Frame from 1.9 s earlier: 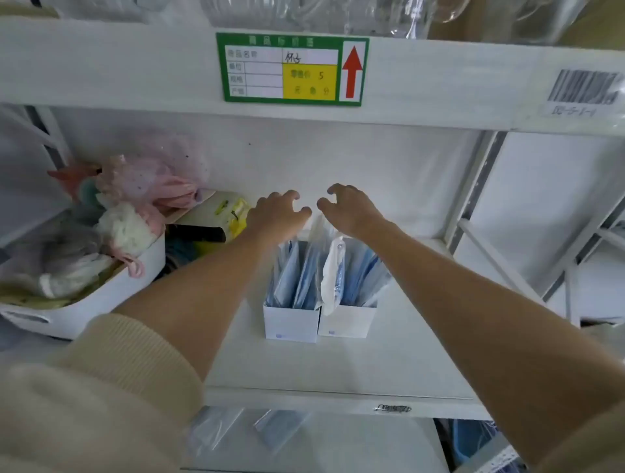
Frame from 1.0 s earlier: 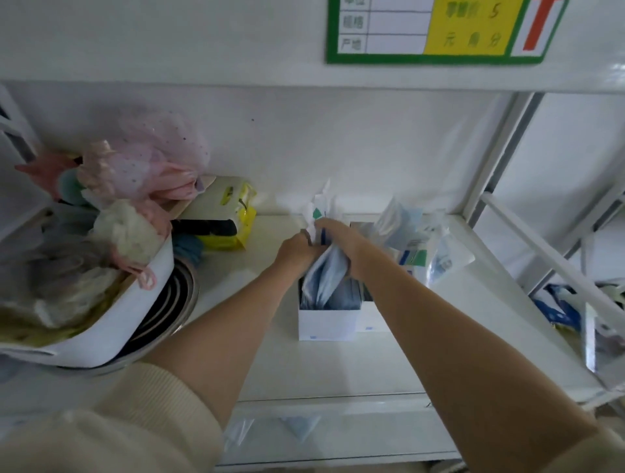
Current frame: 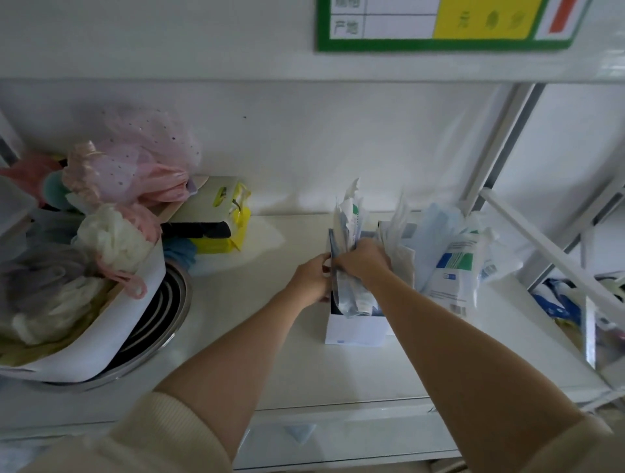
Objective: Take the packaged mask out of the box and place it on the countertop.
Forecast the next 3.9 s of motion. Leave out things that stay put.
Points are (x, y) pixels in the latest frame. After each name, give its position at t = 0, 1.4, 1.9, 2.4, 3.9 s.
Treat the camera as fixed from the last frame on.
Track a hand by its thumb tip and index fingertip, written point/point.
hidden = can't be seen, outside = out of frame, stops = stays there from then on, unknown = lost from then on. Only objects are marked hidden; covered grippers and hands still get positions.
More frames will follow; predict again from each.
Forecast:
bundle of blue masks in clear wrappers: (352, 261) (253, 293) (270, 312) stops
left hand: (342, 276)/(338, 256) (234, 269)/(228, 275) (300, 250)/(292, 232) (358, 269)/(353, 270) (370, 279)/(358, 272)
right hand: (336, 259)/(345, 253) (276, 272)/(275, 272) (324, 234)/(320, 239) (376, 267)/(377, 247) (383, 258)/(383, 242)

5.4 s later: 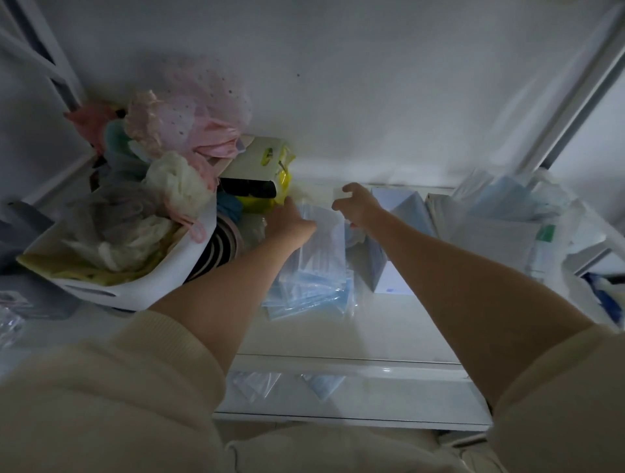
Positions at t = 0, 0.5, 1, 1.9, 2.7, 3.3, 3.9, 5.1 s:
white mask pack with blue and green print: (532, 244) (532, 244) (530, 253) (524, 249) (529, 260) (537, 259) (584, 202) (315, 228)
white mask pack with blue and green print: hidden hidden hidden hidden hidden hidden (513, 207) (310, 254)
left hand: (312, 224)/(291, 204) (430, 214)/(423, 200) (480, 236)/(466, 207) (486, 246)/(469, 219) (482, 232)/(468, 210) (486, 231)/(470, 213) (485, 173)/(480, 193) (295, 199)/(258, 184)
right hand: (333, 205)/(342, 190) (445, 193)/(440, 178) (488, 208)/(522, 178) (480, 221)/(489, 215) (506, 222)/(503, 184) (508, 235)/(501, 207) (544, 166)/(566, 117) (319, 206)/(361, 190)

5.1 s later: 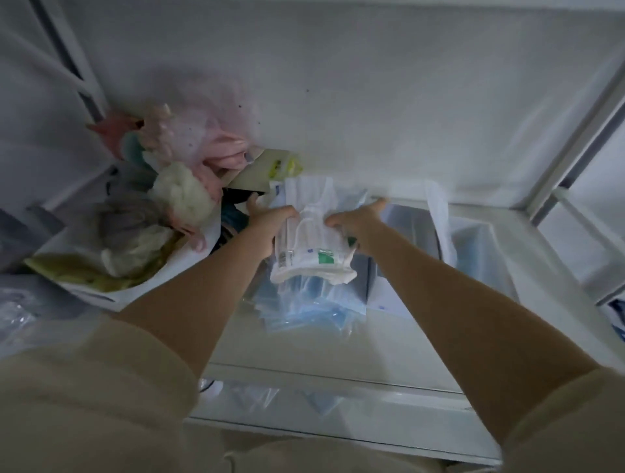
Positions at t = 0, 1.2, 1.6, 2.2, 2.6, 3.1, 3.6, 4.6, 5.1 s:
white mask pack with blue and green print: (312, 244) (346, 271) stops
wrapped pale blue mask: (454, 239) (460, 254) (461, 267) (458, 255) (495, 194) (327, 212) (330, 238) (330, 238) hidden
wrapped blue mask with white loops: hidden hidden hidden hidden hidden hidden hidden (404, 248) (378, 198)
white mask pack with blue and green print: (311, 268) (282, 233) stops
left hand: (298, 212)/(263, 196) (444, 250)/(466, 241) (448, 255)/(442, 238) (448, 257)/(441, 243) (463, 224)/(465, 238) (318, 215)/(303, 206) (370, 218)/(370, 197) (389, 240)/(390, 251) (364, 201)/(360, 199)
right hand: (322, 220)/(365, 206) (472, 236)/(465, 238) (474, 245)/(483, 250) (468, 276)/(495, 242) (510, 219)/(499, 207) (351, 223)/(353, 204) (405, 223)/(406, 213) (400, 258)/(402, 259) (385, 192)/(378, 197)

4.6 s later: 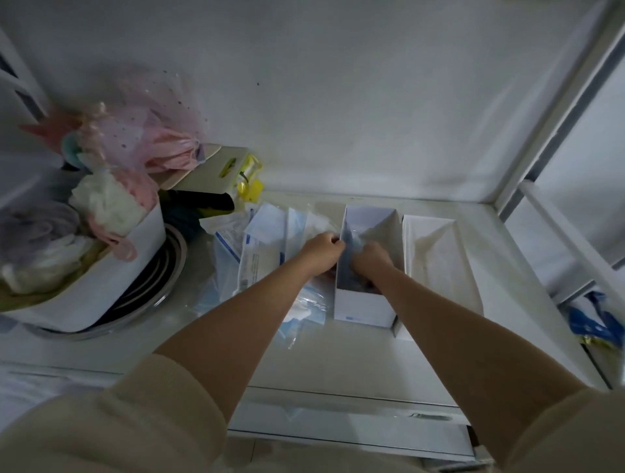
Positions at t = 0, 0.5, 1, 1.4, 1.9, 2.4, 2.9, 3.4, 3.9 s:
wrapped blue mask with white loops: (355, 249) (308, 201) (252, 240) (262, 249) (262, 249) (262, 249) (262, 249) hidden hidden
wrapped white mask: hidden hidden hidden hidden (415, 281) (439, 220) (270, 212) (259, 235) (259, 235)
left hand: (339, 242)/(340, 252) (305, 202)/(304, 199) (246, 238)/(228, 213) (371, 231)/(374, 216) (411, 258)/(416, 247) (416, 233)/(416, 233) (257, 213)/(253, 208) (309, 213)/(307, 189) (443, 246)/(446, 235)
right hand: (354, 259)/(359, 259) (323, 193)/(311, 199) (284, 235)/(284, 219) (406, 226)/(414, 219) (403, 244)/(402, 257) (454, 204)/(440, 204) (292, 208)/(292, 185) (337, 222)/(332, 208) (469, 240)/(463, 226)

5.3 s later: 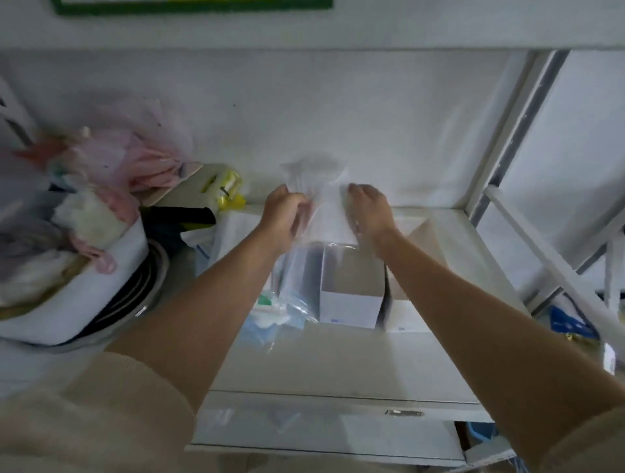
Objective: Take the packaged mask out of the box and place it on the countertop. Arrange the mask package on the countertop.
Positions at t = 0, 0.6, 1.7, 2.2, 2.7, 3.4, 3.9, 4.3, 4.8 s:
white mask pack with blue and green print: (266, 297) (266, 297) (215, 227) (219, 215) (266, 242) (216, 237) (273, 256) (278, 253) (280, 255)
wrapped white mask: (322, 203) (205, 250) (230, 293) stops
white mask pack with blue and green print: (200, 244) (200, 244) (200, 244) (200, 244) (240, 260) (232, 249) (279, 274) (284, 271) (286, 273)
thick clear pack of bright blue masks: hidden hidden hidden hidden hidden hidden hidden (232, 264) (226, 246)
left hand: (307, 206)/(308, 196) (242, 253)/(215, 233) (207, 215)/(218, 221) (209, 213)/(220, 217) (223, 248)/(222, 246) (217, 195)/(220, 194) (207, 253)/(200, 258) (230, 245)/(237, 252) (201, 215)/(219, 227)
right hand: (348, 190)/(343, 192) (276, 250)/(280, 231) (257, 252)/(279, 240) (237, 207)/(238, 209) (280, 245)/(279, 242) (218, 211)/(221, 214) (283, 250)/(286, 243) stops

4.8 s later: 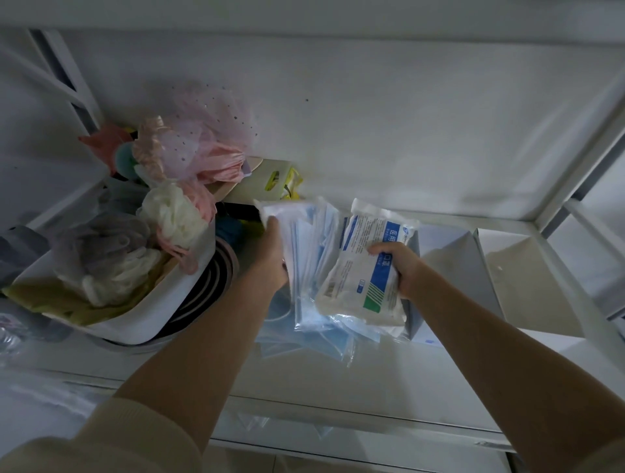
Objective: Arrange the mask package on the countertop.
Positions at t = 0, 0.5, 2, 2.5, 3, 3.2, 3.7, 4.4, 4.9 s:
white mask pack with blue and green print: (369, 265) (355, 247) (347, 240) (316, 248) (356, 227) (373, 259) (390, 296) (352, 250) (330, 218)
white mask pack with blue and green print: (361, 283) (349, 265) (342, 255) (309, 263) (346, 248) (368, 274) (385, 309) (349, 257) (326, 221)
thick clear pack of bright blue masks: (298, 249) (293, 200) (285, 169) (254, 159) (342, 193) (379, 207) (396, 233) (350, 203) (329, 194)
left hand: (277, 216)/(289, 229) (256, 206)/(260, 200) (225, 198)/(224, 197) (191, 184)/(196, 185) (292, 223)/(281, 198) (324, 219)/(330, 232) (396, 237)/(388, 240) (344, 209)/(335, 205) (308, 201)/(313, 196)
right hand: (365, 259)/(367, 250) (353, 237)/(355, 232) (350, 230)/(355, 227) (319, 236)/(323, 233) (369, 183)/(356, 195) (373, 211)/(380, 212) (401, 221)/(389, 223) (358, 228)/(353, 229) (336, 207)/(338, 213)

